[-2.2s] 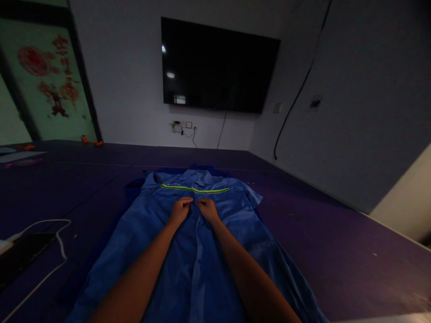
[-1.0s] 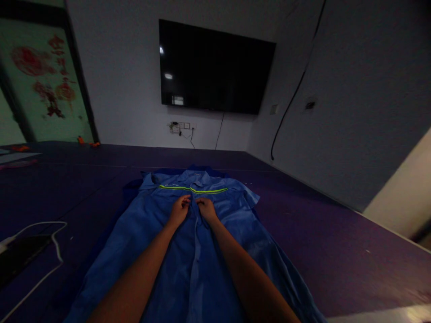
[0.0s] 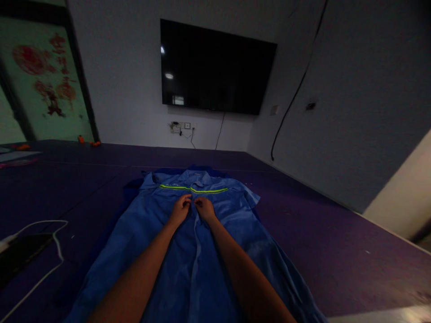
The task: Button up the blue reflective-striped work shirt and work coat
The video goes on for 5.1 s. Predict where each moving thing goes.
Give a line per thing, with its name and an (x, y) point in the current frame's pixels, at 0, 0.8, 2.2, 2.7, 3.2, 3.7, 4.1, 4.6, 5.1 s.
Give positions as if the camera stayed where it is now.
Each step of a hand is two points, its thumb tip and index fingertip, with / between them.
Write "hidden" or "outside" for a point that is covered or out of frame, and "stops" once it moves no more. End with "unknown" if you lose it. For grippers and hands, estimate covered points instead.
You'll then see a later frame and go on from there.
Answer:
left hand: (188, 205)/(192, 196) (188, 205)/(192, 197) (190, 207)/(192, 205) stops

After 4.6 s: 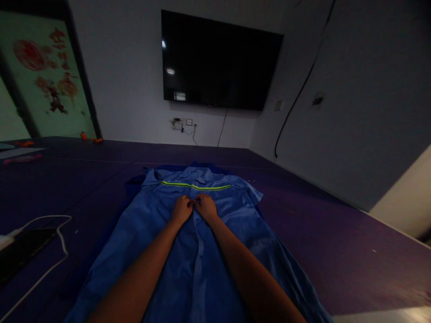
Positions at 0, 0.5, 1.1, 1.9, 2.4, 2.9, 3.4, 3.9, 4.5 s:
left hand: (192, 204)/(194, 206) (192, 205)/(195, 205) (192, 204)/(195, 204) (193, 204)/(195, 206) (194, 204)/(194, 207) (194, 203)/(196, 199) (189, 201)/(192, 202) (192, 222)/(195, 222) (194, 222)/(197, 221)
right hand: (196, 202)/(195, 201) (197, 202)/(195, 203) (199, 201)/(195, 201) (199, 200)/(196, 200) (198, 199)/(195, 199) (196, 200)/(194, 199) (200, 195)/(198, 190) (192, 222)/(199, 227) (202, 217)/(200, 221)

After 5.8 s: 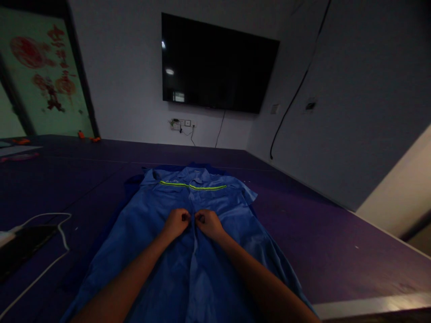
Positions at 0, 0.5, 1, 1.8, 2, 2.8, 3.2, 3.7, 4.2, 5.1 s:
left hand: (188, 220)/(192, 221) (185, 221)/(192, 223) (191, 215)/(191, 216) (188, 218)/(187, 212) (188, 218)/(187, 211) (187, 220)/(187, 210) (187, 220)/(187, 210) (187, 220)/(189, 209) (189, 224)/(192, 209) (194, 224)/(188, 231)
right hand: (198, 222)/(193, 221) (194, 224)/(193, 221) (193, 223)/(193, 221) (192, 224)/(192, 222) (192, 224)/(192, 222) (193, 222)/(190, 221) (194, 222)/(191, 224) (194, 220)/(192, 221) (195, 221)/(193, 221) (192, 221)/(199, 231)

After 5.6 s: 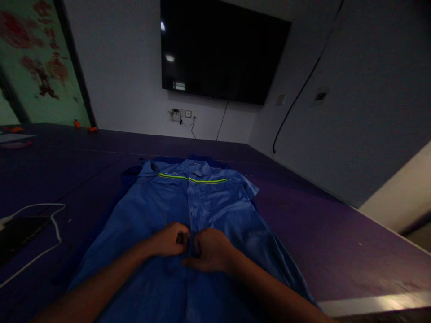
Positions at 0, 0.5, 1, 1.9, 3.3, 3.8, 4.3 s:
left hand: (185, 250)/(188, 249) (191, 258)/(192, 255) (192, 256)/(189, 250) (186, 249)/(191, 247) stops
right hand: (185, 265)/(198, 261) (198, 247)/(204, 254) (196, 243)/(199, 256) (197, 252)/(196, 250) (193, 252)/(194, 249) (194, 246)/(196, 248) (193, 243)/(199, 246)

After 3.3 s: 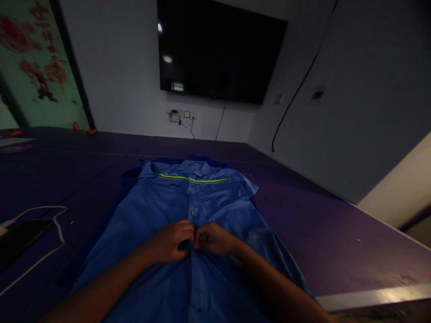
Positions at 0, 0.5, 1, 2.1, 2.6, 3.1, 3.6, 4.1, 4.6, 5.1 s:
light blue work shirt with reflective stripe: (193, 223) (193, 222) (193, 224) (191, 235) stops
left hand: (185, 249)/(191, 249) (185, 250)/(190, 251) (185, 248)/(192, 254) (185, 320)/outside (187, 314)/(193, 317) (186, 309)/(194, 314) (188, 302)/(193, 292) (184, 304)/(189, 292) (185, 310)/(190, 295) (186, 312)/(192, 303)
right hand: (194, 251)/(195, 248) (195, 246)/(197, 247) (194, 242)/(200, 246) (201, 318)/(196, 319) (202, 315)/outside (200, 309)/(194, 314) (203, 310)/(196, 316) (201, 306)/(197, 306) (197, 299)/(196, 303) (196, 302)/(203, 308)

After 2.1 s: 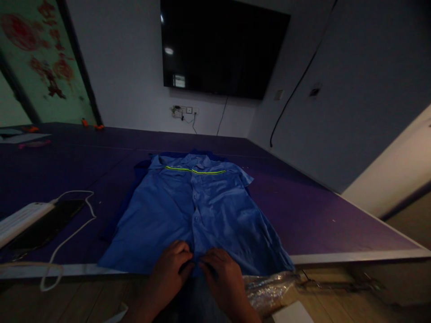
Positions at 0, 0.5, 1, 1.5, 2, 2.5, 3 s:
left hand: (191, 265)/(195, 268) (193, 261)/(197, 263) (192, 257)/(197, 261) (194, 253)/(197, 249) (191, 256)/(194, 249) (191, 259)/(195, 251) (192, 260)/(196, 255)
right hand: (203, 264)/(199, 265) (203, 259)/(202, 269) (202, 259)/(197, 262) (204, 260)/(199, 264) (202, 258)/(200, 259) (199, 255)/(199, 258) (199, 255)/(204, 259)

